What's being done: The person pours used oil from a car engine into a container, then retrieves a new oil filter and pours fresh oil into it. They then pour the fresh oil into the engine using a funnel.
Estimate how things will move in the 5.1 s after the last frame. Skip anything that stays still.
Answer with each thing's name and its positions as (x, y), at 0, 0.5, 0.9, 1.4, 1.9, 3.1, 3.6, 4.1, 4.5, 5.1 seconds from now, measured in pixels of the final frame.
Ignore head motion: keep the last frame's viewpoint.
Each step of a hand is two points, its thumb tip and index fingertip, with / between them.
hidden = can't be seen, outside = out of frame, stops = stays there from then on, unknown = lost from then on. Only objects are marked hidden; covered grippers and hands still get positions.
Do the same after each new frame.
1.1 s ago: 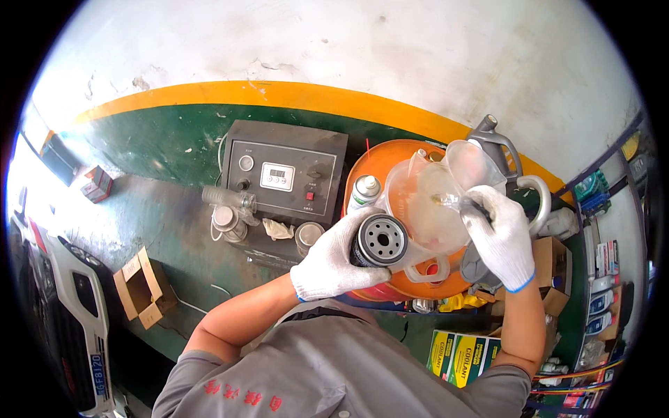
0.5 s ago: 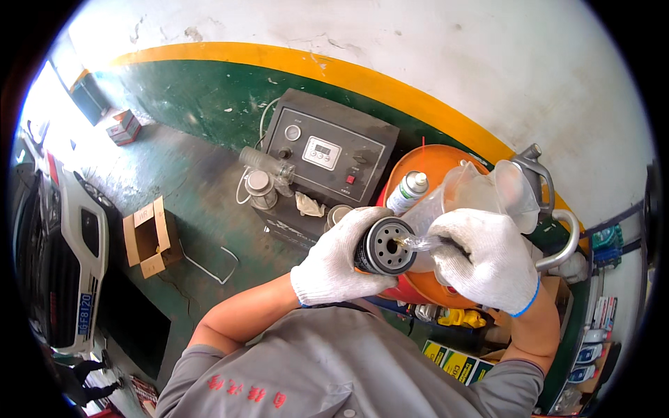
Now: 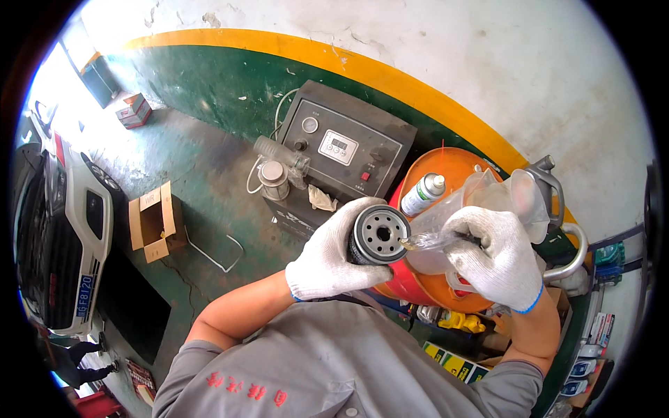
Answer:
black oil filter with silver top: (379, 235) (371, 232) (368, 244) (360, 247) (358, 260) (354, 256) (358, 257) (357, 261) (354, 256) (353, 251)
crumpled clear plastic wrapper: (431, 240) (427, 234) (424, 226) (414, 241) (408, 241) (406, 247) (413, 233) (410, 236) (403, 247) (393, 251)
left hand: (387, 277)/(380, 205) (380, 277)/(370, 200) (373, 288)/(372, 210) (366, 293)/(364, 215) (362, 310)/(358, 220) (364, 294)/(351, 227) (367, 300)/(359, 225) (365, 310)/(362, 226) (364, 303)/(355, 222) (362, 295)/(349, 218)
right hand: (451, 244)/(445, 242) (446, 241)/(441, 236) (452, 236)/(444, 229) (444, 244)/(434, 237) (428, 243)/(421, 237) (431, 251)/(425, 243) (432, 235)/(428, 229) (429, 242)/(422, 233) (425, 248)/(419, 240) (417, 247)/(409, 242)

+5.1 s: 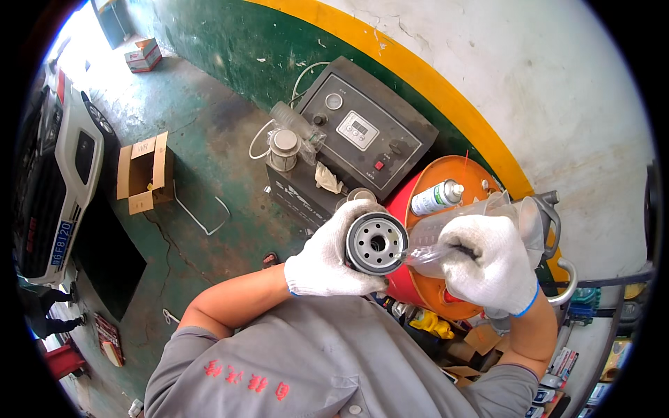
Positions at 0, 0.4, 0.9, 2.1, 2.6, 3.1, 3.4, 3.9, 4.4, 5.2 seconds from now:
black oil filter with silver top: (376, 243) (375, 237) (379, 254) (383, 259) (382, 259) (379, 262) (378, 261) (387, 262) (381, 256) (384, 257)
left hand: (377, 290)/(378, 209) (382, 285)/(375, 203) (383, 292)/(385, 219) (384, 295)/(390, 230) (383, 298)/(390, 232) (384, 305)/(387, 229) (383, 304)/(388, 232) (383, 292)/(393, 229) (382, 285)/(384, 225) (385, 292)/(387, 225)
right hand: (452, 254)/(445, 248) (447, 247)/(445, 245) (452, 259)/(449, 253) (453, 257)/(453, 252) (454, 256)/(452, 249) (451, 262)/(449, 253) (452, 263)/(450, 257) (443, 264)/(441, 252) (452, 257)/(448, 245) (464, 262)/(454, 248)

